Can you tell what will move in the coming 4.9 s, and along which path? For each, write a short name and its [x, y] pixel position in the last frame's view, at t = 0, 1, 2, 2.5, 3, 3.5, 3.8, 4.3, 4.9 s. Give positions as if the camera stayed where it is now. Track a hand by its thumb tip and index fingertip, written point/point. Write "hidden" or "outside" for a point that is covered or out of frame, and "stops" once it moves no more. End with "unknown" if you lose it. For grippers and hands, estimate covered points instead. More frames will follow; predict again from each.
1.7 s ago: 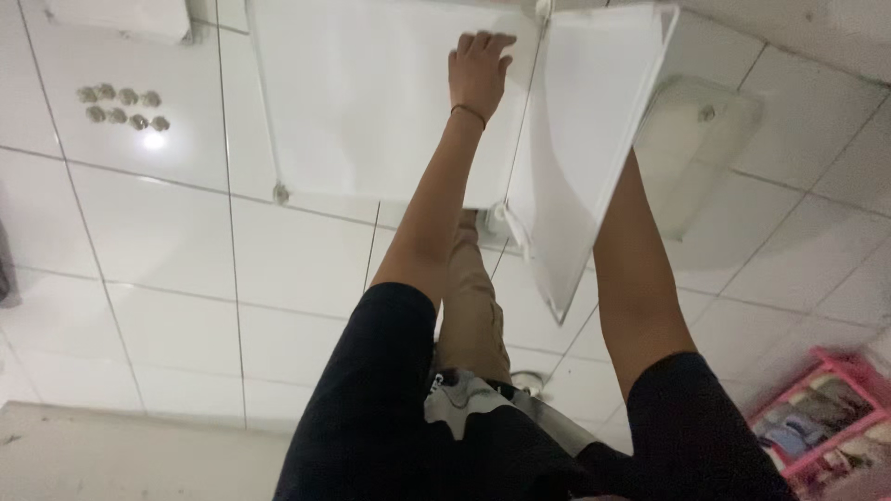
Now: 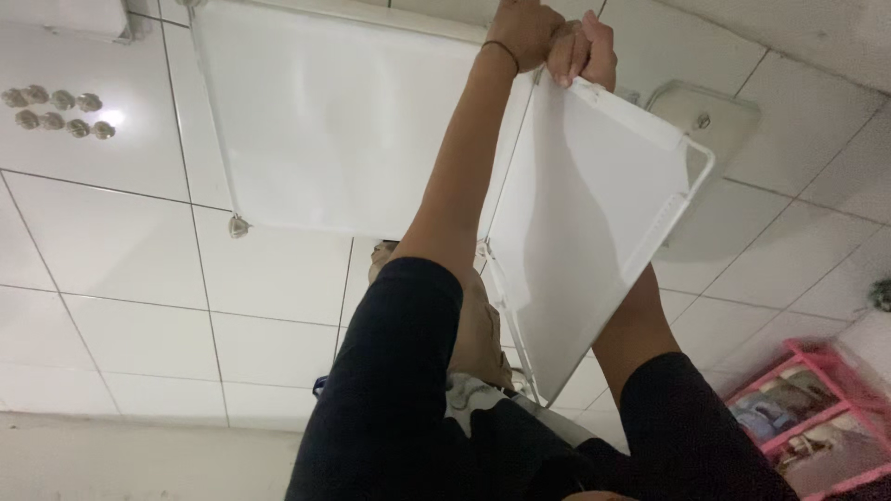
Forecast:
white square plastic panel with torn corner: [592, 223] [581, 229] [583, 213] [579, 195] [578, 183] [584, 115] [560, 137] [568, 255] [464, 214]
left hand: [554, 41]/[545, 45] [479, 113]/[484, 104] [485, 196]/[505, 201] [490, 191]/[501, 193] [468, 187]/[482, 188] [480, 184]/[495, 191] [473, 174]/[488, 187] [468, 163]/[485, 180] [330, 287]/[355, 263]
right hand: [590, 17]/[587, 73] [604, 99]/[593, 110] [494, 206]/[498, 204] [490, 207]/[489, 209] [514, 196]/[515, 193] unknown

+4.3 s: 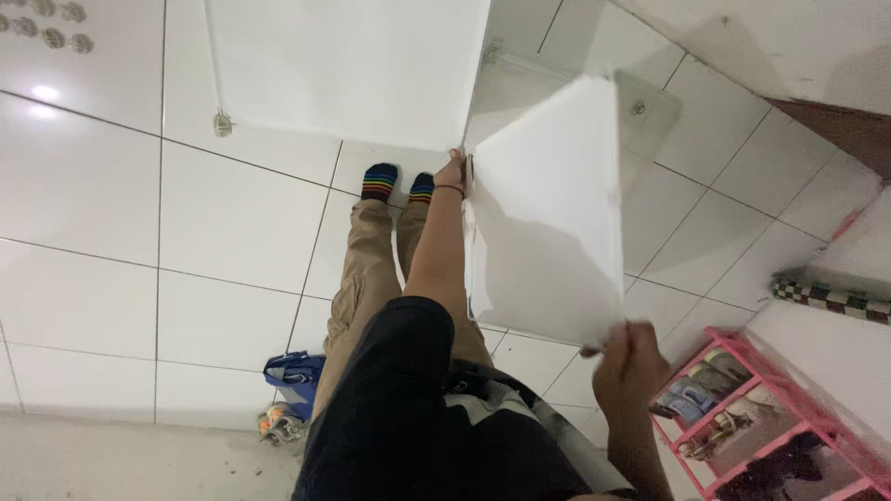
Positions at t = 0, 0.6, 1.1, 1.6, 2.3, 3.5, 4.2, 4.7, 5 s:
white square plastic panel with torn corner: [550, 216] [445, 192] [100, 84] outside outside hidden hidden hidden hidden
left hand: [453, 139]/[468, 159] [313, 231]/[338, 217] [160, 209]/[196, 187] [101, 172]/[137, 164] [141, 177]/[169, 174] [306, 153]/[315, 176] [296, 134]/[290, 137] [271, 141]/[283, 156] [300, 146]/[317, 161]
right hand: [622, 323]/[617, 334] [544, 269]/[538, 277] [294, 160]/[297, 169] [186, 44]/[186, 55] outside [355, 190]/[341, 196] [295, 157]/[290, 179] [312, 152]/[299, 160] [333, 149]/[326, 155]

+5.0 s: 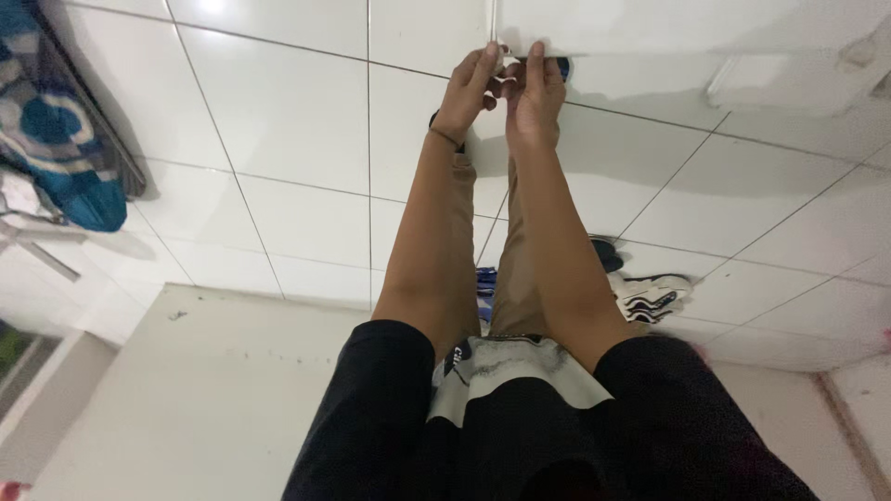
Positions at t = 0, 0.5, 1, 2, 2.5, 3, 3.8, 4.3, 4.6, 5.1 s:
left hand: [492, 49]/[506, 62] [559, 15]/[542, 32] [566, 5]/[561, 19] [725, 7]/[731, 8] [714, 4]/[725, 19] [740, 4]/[727, 22] outside outside outside outside
right hand: [536, 46]/[522, 53] [594, 7]/[584, 19] outside/[604, 4] outside/[774, 11] outside/[768, 15] outside outside outside outside outside

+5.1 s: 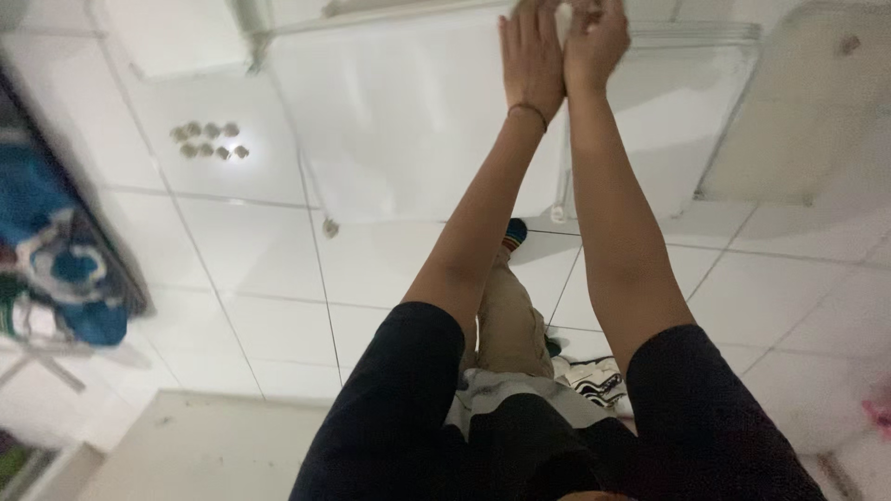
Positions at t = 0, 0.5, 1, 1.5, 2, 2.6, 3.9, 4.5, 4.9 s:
white rectangular plastic panel: [411, 118] [411, 118] [411, 118] [411, 118] [411, 118] [411, 118] [506, 175] [504, 173] [498, 180]
left hand: [552, 51]/outside [330, 89]/[316, 83] [405, 64]/[393, 74] [403, 61]/[398, 67] [413, 61]/[410, 65] [413, 79]/[410, 84] [375, 213]/[380, 201] [378, 218]/[382, 211] [454, 219]/[458, 214]
right hand: outside [387, 113]/[390, 91] [380, 107]/[394, 78] [392, 84]/[405, 81] [405, 72]/[416, 79] [400, 94]/[412, 85] [421, 200]/[412, 198] [420, 208]/[419, 209] [599, 217]/[599, 209]

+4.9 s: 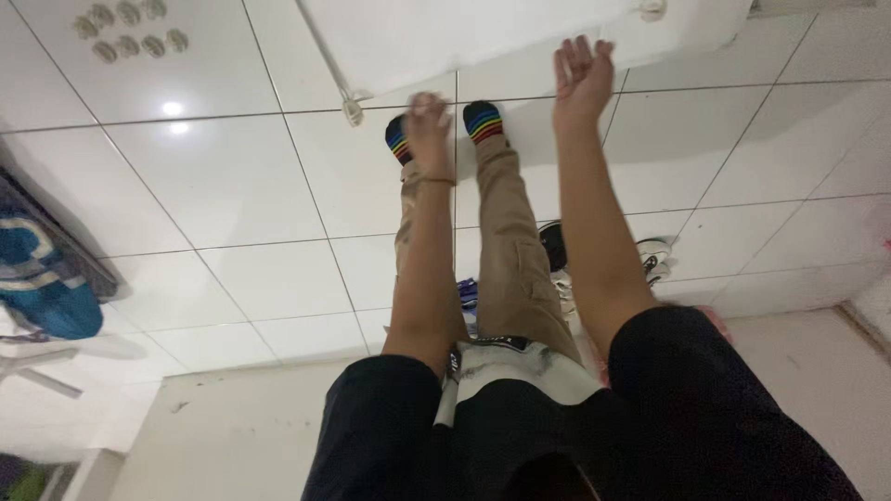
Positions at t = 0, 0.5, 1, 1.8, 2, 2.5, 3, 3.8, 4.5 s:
white rectangular plastic panel: [466, 28] [410, 21] [404, 14] [450, 26] [450, 26] [439, 54] [438, 53] [430, 46] [448, 19]
left hand: [423, 95]/[424, 90] outside/[561, 5] [536, 4]/[553, 11] [428, 67]/[423, 60] [297, 137]/[298, 121] [275, 143]/[278, 127] [276, 141]/[277, 128] [277, 132]/[280, 120] [288, 124]/[284, 97]
right hand: [603, 46]/[596, 39] outside outside [582, 22]/[570, 12] [493, 53]/[485, 48] [328, 115]/[324, 113] [331, 117]/[327, 116] [329, 114]/[325, 109] [366, 126]/[368, 122]

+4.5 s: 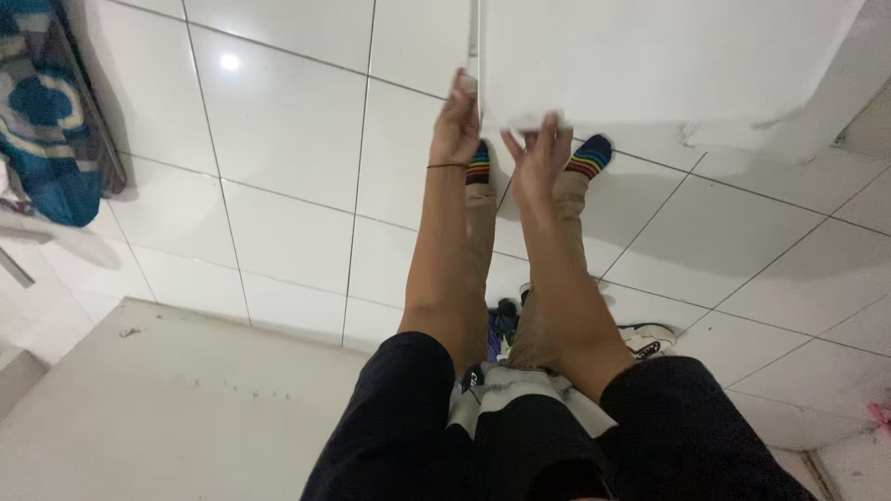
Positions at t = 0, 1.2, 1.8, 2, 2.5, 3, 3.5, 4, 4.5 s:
white rectangular plastic panel: [654, 56] [601, 40] [577, 15] [571, 13] [585, 29] [650, 36] [793, 178] [776, 119] [731, 114]
left hand: [463, 94]/[465, 70] [595, 133]/[602, 132] [656, 117]/[653, 117] [651, 125]/[648, 122] [637, 153]/[634, 145] [678, 190]/[673, 178] [752, 159]/[739, 131] [794, 115]/[768, 112] [709, 163]/[705, 152]
right hand: [552, 119]/[546, 117] [769, 125]/[761, 122] [704, 126]/[703, 121] [703, 123]/[698, 123] [761, 141]/[730, 128] [711, 223]/[719, 206] [767, 217]/[772, 219] [815, 207]/[819, 200] [767, 203]/[765, 198]

